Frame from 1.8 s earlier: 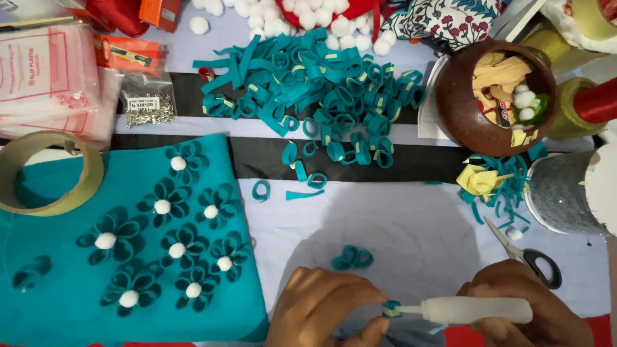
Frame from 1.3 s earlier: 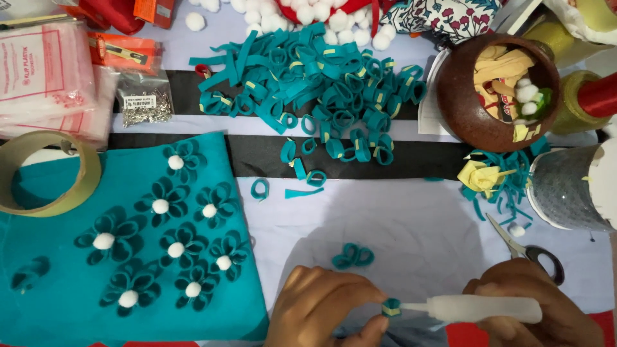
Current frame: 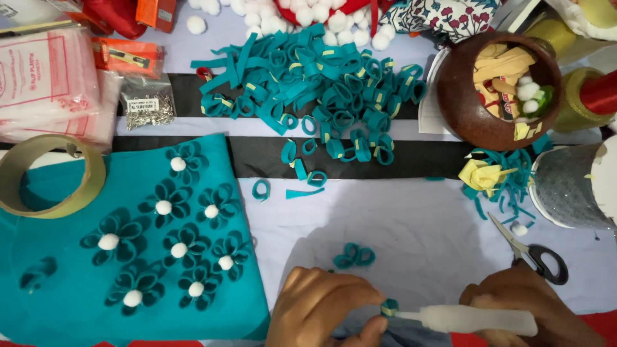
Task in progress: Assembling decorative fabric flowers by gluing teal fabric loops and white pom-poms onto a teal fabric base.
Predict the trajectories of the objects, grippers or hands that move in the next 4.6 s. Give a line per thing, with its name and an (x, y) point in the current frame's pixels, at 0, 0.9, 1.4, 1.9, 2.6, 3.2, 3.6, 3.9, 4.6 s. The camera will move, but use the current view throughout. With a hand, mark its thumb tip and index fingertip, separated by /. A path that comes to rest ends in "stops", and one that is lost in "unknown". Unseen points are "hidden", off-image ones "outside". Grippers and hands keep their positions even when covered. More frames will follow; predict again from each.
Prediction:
white glue bottle: (472, 320) (470, 275) (441, 255) stops
teal fabric loop: (389, 308) (374, 319) (381, 309) (381, 307) (367, 281) (376, 293) (364, 285) stops
partial teal loop flower: (354, 256) (354, 256) (354, 256) (354, 256) (354, 256) (353, 264) (353, 265) (354, 266) (357, 271)
left hand: (385, 310)/(380, 297) (369, 311)/(364, 308) (375, 305)/(371, 301) (374, 304)/(369, 301) (339, 284)/(333, 254) (345, 273)/(346, 251) (344, 275)/(347, 257) (344, 276)/(347, 257) (339, 278)/(351, 265)
right hand: (511, 328)/(468, 290) (473, 292)/(484, 274) (427, 263)/(446, 255) (382, 332)/(382, 331) (376, 291)/(375, 293) (387, 303)/(383, 300) (376, 292)/(371, 297) (373, 289)/(369, 294) (372, 295)/(371, 294)

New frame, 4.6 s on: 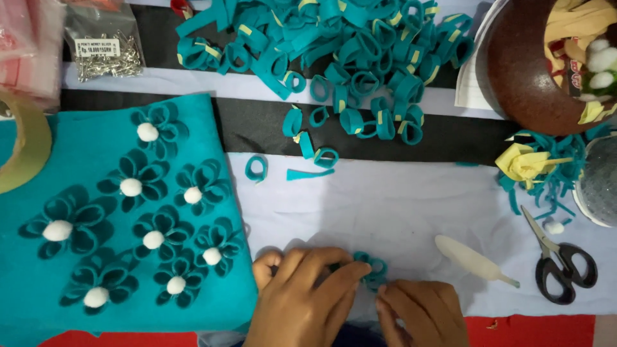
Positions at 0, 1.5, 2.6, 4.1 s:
teal fabric loop: (374, 282) (370, 278) (410, 322) (387, 254)
partial teal loop flower: (369, 268) (364, 267) (398, 305) (380, 237)
left hand: (350, 280)/(366, 267) (347, 283)/(337, 270) outside/(387, 323) (360, 299)/(375, 291)
right hand: (384, 294)/(382, 293) (377, 293)/(383, 286) (410, 324)/(415, 327) (443, 274)/(518, 255)

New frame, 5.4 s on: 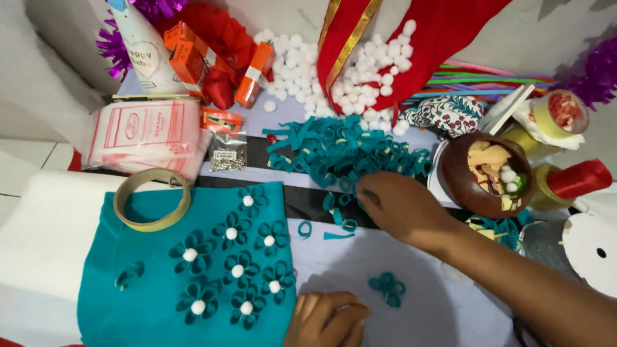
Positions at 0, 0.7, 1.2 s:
teal fabric loop: hidden (384, 224) outside
left hand: (361, 314)/(368, 312) (367, 316)/(373, 318) outside/(409, 342)
right hand: (365, 198)/(372, 209) (391, 241)/(386, 229) outside

